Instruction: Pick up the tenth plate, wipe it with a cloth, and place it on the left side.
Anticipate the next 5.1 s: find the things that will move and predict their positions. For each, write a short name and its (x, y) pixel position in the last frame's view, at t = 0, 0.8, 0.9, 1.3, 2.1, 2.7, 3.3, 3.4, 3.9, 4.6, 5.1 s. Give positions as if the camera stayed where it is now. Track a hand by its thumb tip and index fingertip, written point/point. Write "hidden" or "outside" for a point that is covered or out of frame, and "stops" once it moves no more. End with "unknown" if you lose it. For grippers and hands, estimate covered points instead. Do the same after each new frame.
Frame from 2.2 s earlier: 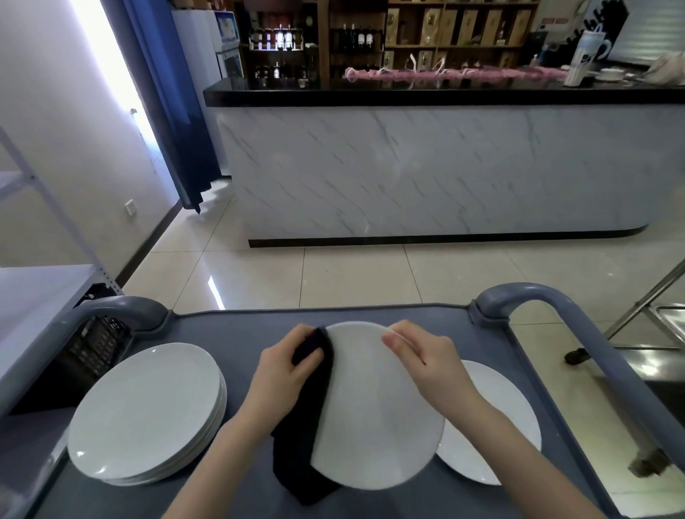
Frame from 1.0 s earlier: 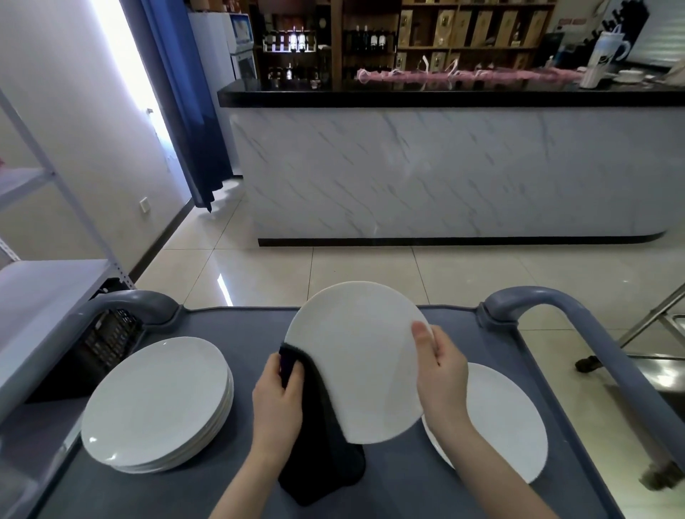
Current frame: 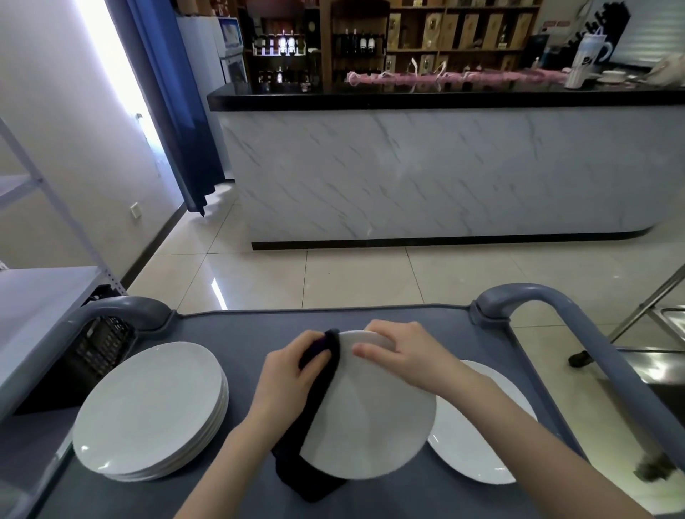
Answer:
white round plate: (364, 406) (364, 411) (362, 405) (353, 377) (358, 373) (353, 376) (351, 352) (354, 346) (362, 387) (348, 355) (346, 350)
purple and dark gray cloth: (300, 428) (301, 423) (301, 422) (298, 430) (302, 427) (297, 427) (323, 433) (333, 432) (299, 429) (309, 429) (310, 427)
left hand: (323, 352)/(334, 349) (324, 354)/(327, 347) (319, 348)/(321, 343) (292, 348)/(302, 338) (300, 341)/(307, 334) (295, 342)/(304, 335) (294, 359)/(298, 350) (298, 361)/(302, 356) (297, 348)/(310, 345) (278, 342)/(285, 371) (286, 333)/(303, 343)
right hand: (356, 341)/(365, 345) (368, 336)/(378, 359) (374, 330)/(385, 355) (386, 325)/(387, 324) (397, 316)/(408, 347) (385, 324)/(385, 330) (410, 313)/(410, 351) (416, 321)/(402, 350) (377, 316)/(399, 340) (353, 431)/(347, 383) (357, 390)/(332, 366)

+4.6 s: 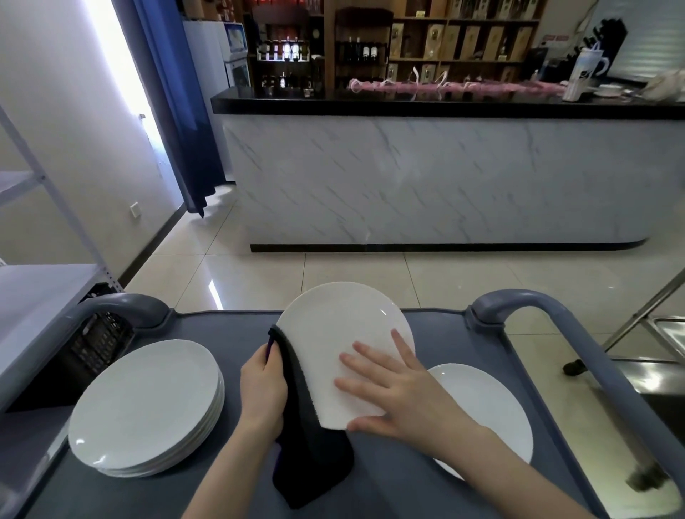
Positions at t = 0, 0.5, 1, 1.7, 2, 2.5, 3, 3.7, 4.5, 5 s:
white round plate: (345, 355) (342, 350) (340, 341) (374, 338) (365, 360) (394, 336) (384, 349) (384, 343) (306, 359) (200, 394)
purple and dark gray cloth: (304, 428) (306, 425) (305, 369) (320, 401) (337, 391) (321, 415) (346, 401) (333, 411) (319, 433) (319, 433)
left hand: (276, 341)/(282, 370) (284, 332)/(300, 342) (361, 363)/(362, 319) (378, 415)/(378, 367) (378, 352)/(397, 313) (360, 389)/(355, 343) (376, 345)/(388, 305) (392, 389)/(393, 342) (254, 349)/(264, 335) (142, 415)/(132, 382)
right hand: (347, 429)/(343, 382) (352, 389)/(328, 365) (373, 335)/(345, 328) (415, 331)/(387, 329) (397, 351)/(371, 342) (435, 327)/(410, 325) (408, 342)/(383, 336) (412, 338)/(389, 333) (319, 393)/(301, 370) (205, 434)/(206, 380)

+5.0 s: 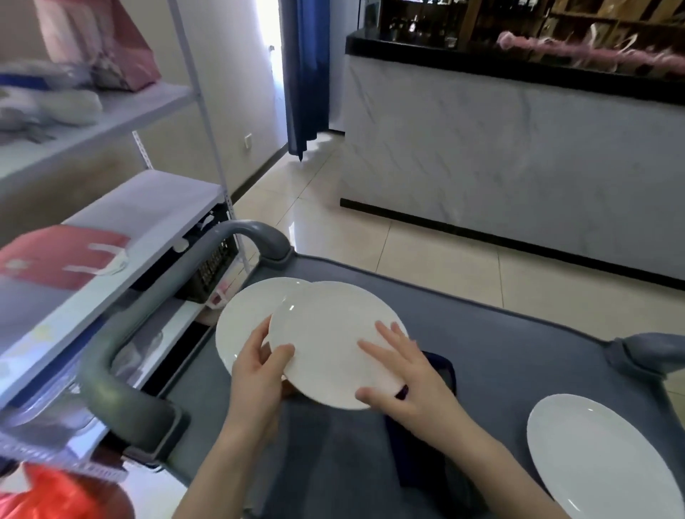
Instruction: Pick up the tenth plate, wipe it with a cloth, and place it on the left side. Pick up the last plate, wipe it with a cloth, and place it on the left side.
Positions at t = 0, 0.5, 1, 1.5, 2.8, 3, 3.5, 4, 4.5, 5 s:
white round plate: (337, 345) (294, 341) (295, 341) (292, 342) (252, 322) stops
white round plate: (605, 471) (605, 471) (605, 471) (605, 471) (605, 471) (568, 465) (554, 460) (502, 406) (515, 419) (495, 396)
purple and dark gray cloth: (423, 444) (423, 444) (423, 444) (423, 444) (423, 444) (423, 444) (423, 444) (423, 444) (438, 442) (471, 420)
left hand: (289, 348)/(285, 314) (231, 341)/(223, 304) (235, 333)/(219, 299) (226, 335)/(215, 304) (549, 444)/(547, 419) (552, 457)/(543, 419) (528, 456)/(535, 417) (468, 407)/(471, 370) (442, 408)/(441, 397) (486, 340)/(502, 338)
right hand: (356, 392)/(357, 338) (327, 347)/(340, 314) (319, 344)/(330, 310) (316, 350)/(326, 312) (636, 482)/(639, 448) (646, 499)/(656, 461) (654, 505)/(655, 460) (575, 438)/(594, 400) (589, 454)/(606, 420) (565, 431)/(573, 402)

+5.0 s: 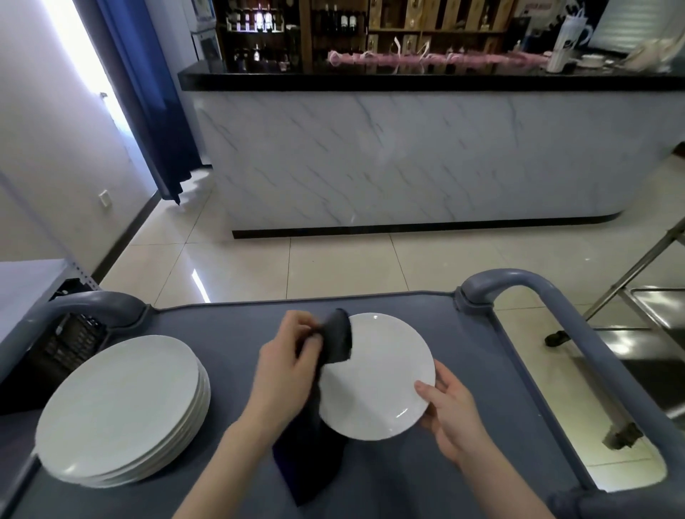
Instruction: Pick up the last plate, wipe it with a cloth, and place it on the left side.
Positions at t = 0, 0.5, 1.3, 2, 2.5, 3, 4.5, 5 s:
white round plate: (374, 376) (366, 369) (386, 356) (371, 367) (378, 357) (394, 406) (378, 377) (376, 421)
purple and dark gray cloth: (311, 417) (341, 392) (340, 390) (341, 407) (330, 423) (334, 432) (339, 437) (324, 439)
left hand: (313, 337)/(319, 331) (342, 399)/(351, 361) (356, 376)/(342, 328) (368, 352)/(370, 315) (333, 378)/(302, 325) (355, 364)/(357, 356) (321, 345)/(323, 355) (350, 360)/(347, 363)
right hand: (415, 385)/(415, 358) (408, 382)/(406, 350) (427, 370)/(429, 334) (404, 388)/(403, 351) (430, 370)/(430, 332) (398, 342)/(386, 335) (434, 350)/(432, 342) (368, 352)/(369, 358)

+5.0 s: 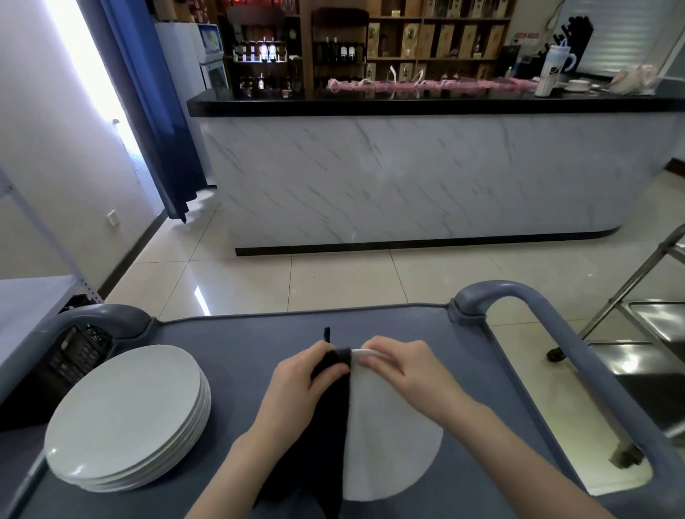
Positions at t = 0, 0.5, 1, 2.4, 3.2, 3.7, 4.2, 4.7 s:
white round plate: (369, 425) (366, 394) (361, 390) (366, 418) (368, 419) (359, 391) (361, 365) (369, 422)
purple and dark gray cloth: (318, 439) (317, 438) (312, 422) (314, 430) (318, 431) (303, 427) (321, 435) (304, 431)
left hand: (343, 364)/(340, 366) (309, 356)/(307, 364) (315, 335)/(314, 342) (347, 354)/(342, 355) (339, 360)/(340, 361) (308, 349)/(308, 354) (301, 347)/(308, 351) (337, 362)/(340, 362)
right hand: (359, 354)/(360, 361) (399, 336)/(391, 343) (390, 327)/(382, 336) (365, 343)/(364, 358) (361, 349)/(367, 366) (391, 328)/(395, 356) (429, 331)/(418, 363) (361, 349)/(360, 361)

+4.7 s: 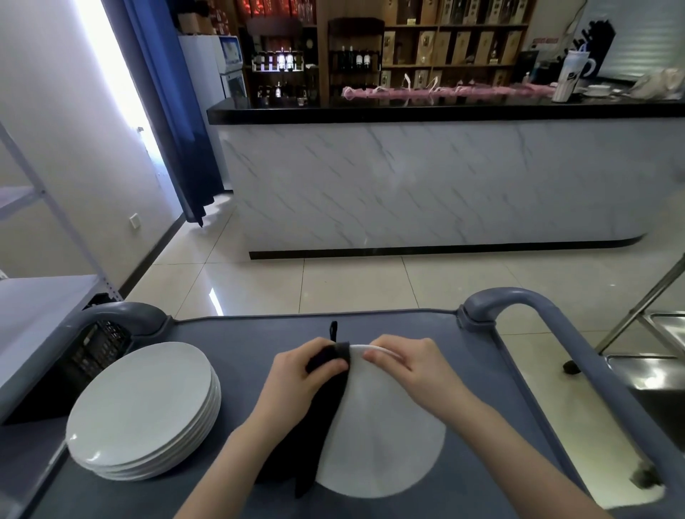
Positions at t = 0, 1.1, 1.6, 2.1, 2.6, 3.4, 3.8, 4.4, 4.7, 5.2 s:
white round plate: (371, 422) (356, 375) (361, 407) (361, 372) (354, 368) (349, 358) (364, 407) (340, 355) (344, 358) (342, 350)
purple and dark gray cloth: (308, 428) (314, 427) (299, 423) (303, 423) (315, 426) (315, 428) (302, 422) (299, 417) (297, 415) (326, 398)
left hand: (342, 362)/(344, 362) (296, 350)/(305, 350) (319, 351)/(322, 353) (301, 348)/(304, 353) (296, 351)/(305, 351) (291, 349)/(300, 345) (323, 350)/(325, 350) (273, 332)/(288, 335) (274, 329)/(292, 341) (294, 338)/(305, 323)
right hand: (364, 350)/(364, 361) (413, 329)/(412, 363) (363, 334)/(370, 354) (403, 316)/(398, 340) (409, 328)/(411, 360) (407, 320)/(413, 358) (383, 336)/(385, 359) (359, 433)/(352, 379) (385, 387)/(351, 378) (356, 389)/(347, 366)

